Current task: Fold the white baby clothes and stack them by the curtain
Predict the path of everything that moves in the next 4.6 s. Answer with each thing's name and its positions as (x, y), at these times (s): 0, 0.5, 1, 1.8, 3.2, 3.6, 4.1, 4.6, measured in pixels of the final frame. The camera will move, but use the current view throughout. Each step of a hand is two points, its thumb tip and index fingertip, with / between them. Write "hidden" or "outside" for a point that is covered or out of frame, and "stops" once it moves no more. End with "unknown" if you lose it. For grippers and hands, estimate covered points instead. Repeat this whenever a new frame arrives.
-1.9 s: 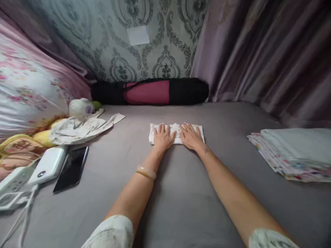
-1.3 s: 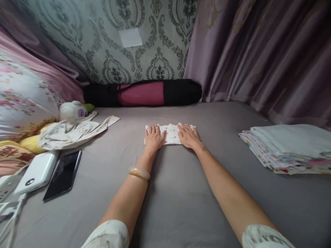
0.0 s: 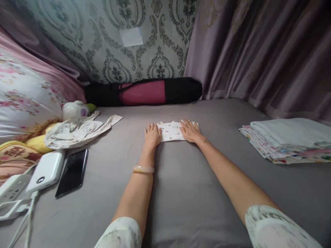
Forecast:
left hand: (160, 129)/(157, 125) (154, 128)/(156, 124) (148, 127)/(149, 121) (142, 126)/(143, 120) (168, 129)/(165, 124) (166, 128)/(162, 123) (163, 128)/(156, 125) (160, 127)/(158, 124)
right hand: (181, 128)/(181, 122) (170, 129)/(171, 123) (162, 130)/(163, 123) (149, 131)/(150, 124) (176, 129)/(175, 123) (179, 128)/(179, 123) (186, 126)/(188, 121) (189, 125)/(188, 124)

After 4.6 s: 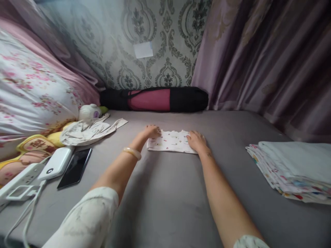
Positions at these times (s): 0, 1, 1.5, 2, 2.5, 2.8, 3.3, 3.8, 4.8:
folded white baby garment with small dark prints: (174, 141) (173, 139) (176, 122) (174, 141) stops
left hand: (159, 135)/(159, 131) (158, 132)/(153, 132) (153, 122)/(156, 121) (147, 147)/(155, 146) (167, 138)/(169, 132) (170, 141)/(169, 133) (170, 138)/(170, 131) (170, 137)/(172, 131) (166, 136)/(163, 131)
right hand: (188, 136)/(188, 135) (191, 131)/(190, 130) (199, 124)/(191, 121) (196, 146)/(190, 147) (171, 136)/(171, 129) (174, 141)/(171, 132) (173, 137)/(173, 130) (175, 137)/(174, 130) (179, 137)/(182, 131)

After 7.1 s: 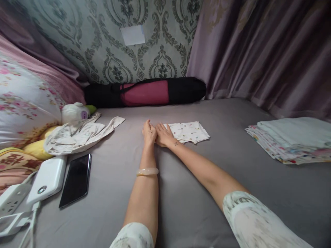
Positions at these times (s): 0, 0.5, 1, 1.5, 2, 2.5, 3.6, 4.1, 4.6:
folded white baby garment with small dark prints: (179, 132) (183, 132) (179, 133) (180, 133) (179, 133) (180, 133) (183, 133) (257, 123) outside
left hand: (150, 125)/(150, 118) (160, 124)/(161, 117) (175, 131)/(174, 126) (174, 130)/(170, 124) (166, 129)/(159, 125) (159, 130)/(153, 130) (167, 124)/(163, 126) (221, 113)/(214, 114) (299, 118)/(292, 121)
right hand: (154, 135)/(155, 126) (168, 127)/(168, 120) (177, 130)/(177, 124) (183, 129)/(182, 124) (190, 129)/(190, 124) (201, 126)/(199, 125) (204, 135)/(202, 132) (286, 121)/(281, 118) outside

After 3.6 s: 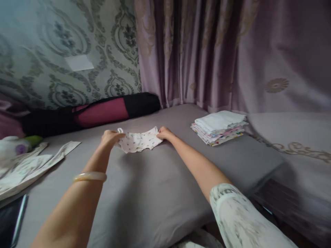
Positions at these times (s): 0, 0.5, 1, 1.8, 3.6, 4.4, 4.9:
folded white baby garment with small dark prints: (139, 141) (190, 118) (233, 108) (227, 112) (199, 115) stops
white long-sleeved baby shirt with pastel prints: (28, 169) (28, 169) (28, 169) (28, 169) (28, 169) (28, 169) (44, 157)
left hand: (124, 136)/(120, 139) (162, 118)/(158, 119) (208, 112)/(205, 115) (211, 120)/(208, 125) (105, 153)/(104, 153) (6, 178)/outside unknown
right hand: (159, 138)/(159, 136) (204, 116)/(202, 114) (243, 102)/(241, 102) (242, 108)/(240, 107) unknown

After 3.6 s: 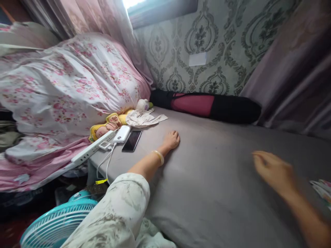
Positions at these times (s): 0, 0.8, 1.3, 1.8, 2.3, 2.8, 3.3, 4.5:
white long-sleeved baby shirt with pastel prints: (143, 118) (143, 118) (154, 118) (170, 117) (196, 116) (210, 120) (218, 146) (217, 151)
left hand: (179, 136)/(178, 135) (140, 120)/(137, 120) unknown

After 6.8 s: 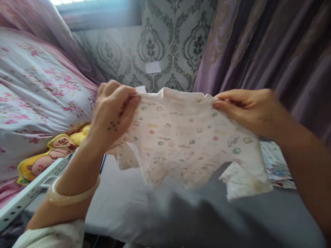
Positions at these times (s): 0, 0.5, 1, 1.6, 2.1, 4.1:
white long-sleeved baby shirt with pastel prints: (184, 138) (173, 169) (172, 156) (172, 155) (172, 153) (172, 150)
left hand: (140, 103)/(140, 100) (160, 137)/(159, 138) (160, 130)/(159, 131) (167, 129)/(165, 129) (164, 129)/(158, 132) (135, 136)/(132, 135)
right hand: (215, 107)/(210, 105) (187, 140)/(188, 141) (184, 132)/(185, 133) (179, 129)/(180, 129) (185, 126)/(186, 132) (227, 148)/(227, 150)

